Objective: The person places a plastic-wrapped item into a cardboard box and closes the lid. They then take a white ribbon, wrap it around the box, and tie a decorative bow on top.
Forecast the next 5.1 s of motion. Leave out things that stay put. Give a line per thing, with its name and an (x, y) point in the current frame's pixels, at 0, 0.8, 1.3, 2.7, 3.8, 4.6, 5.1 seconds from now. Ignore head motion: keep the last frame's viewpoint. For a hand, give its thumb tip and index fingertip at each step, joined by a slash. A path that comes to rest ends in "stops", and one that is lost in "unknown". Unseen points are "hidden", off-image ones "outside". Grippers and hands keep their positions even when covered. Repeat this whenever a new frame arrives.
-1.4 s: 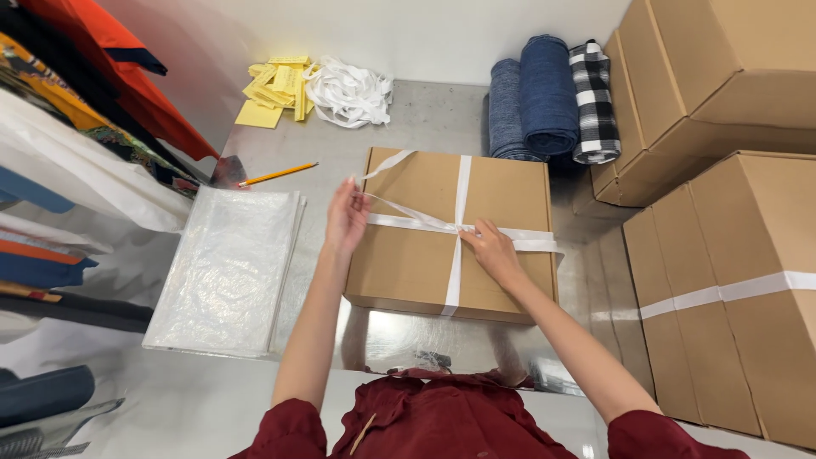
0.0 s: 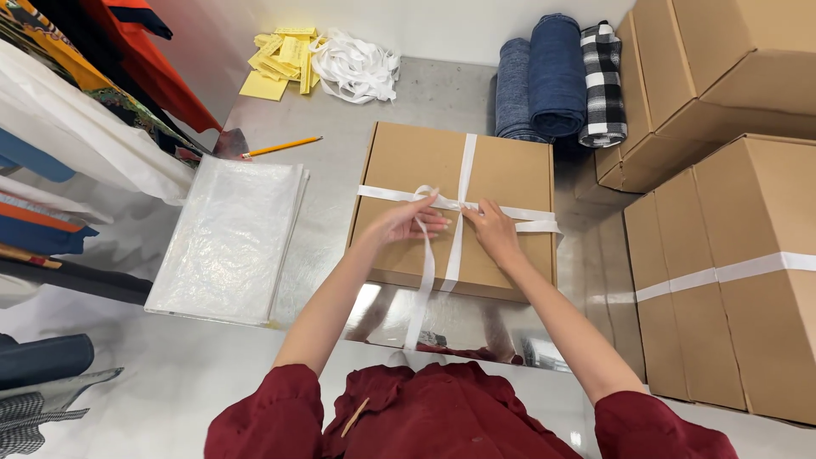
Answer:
left hand: (439, 190)/(442, 214) (456, 183)/(459, 188) (453, 175)/(452, 171) (466, 179)/(467, 174) (465, 189)/(461, 173) (472, 198)/(469, 185) (466, 195)/(467, 195)

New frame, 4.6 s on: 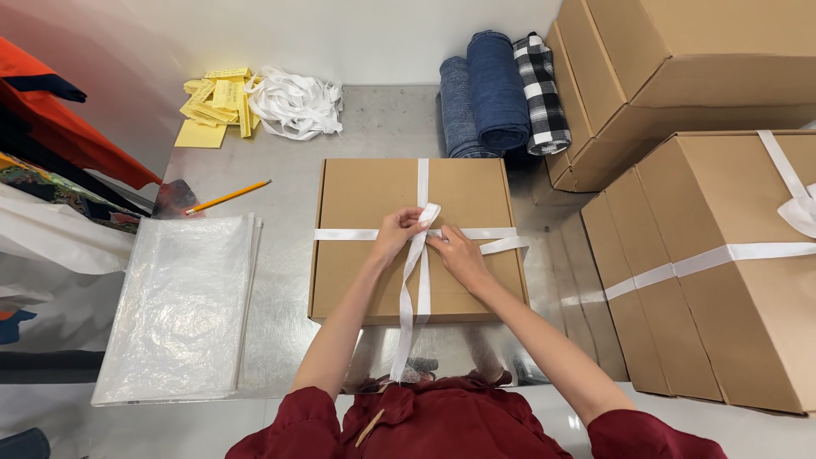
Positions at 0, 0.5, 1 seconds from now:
right hand: (435, 240)/(432, 246) (443, 237)/(432, 236) (432, 220)/(434, 211)

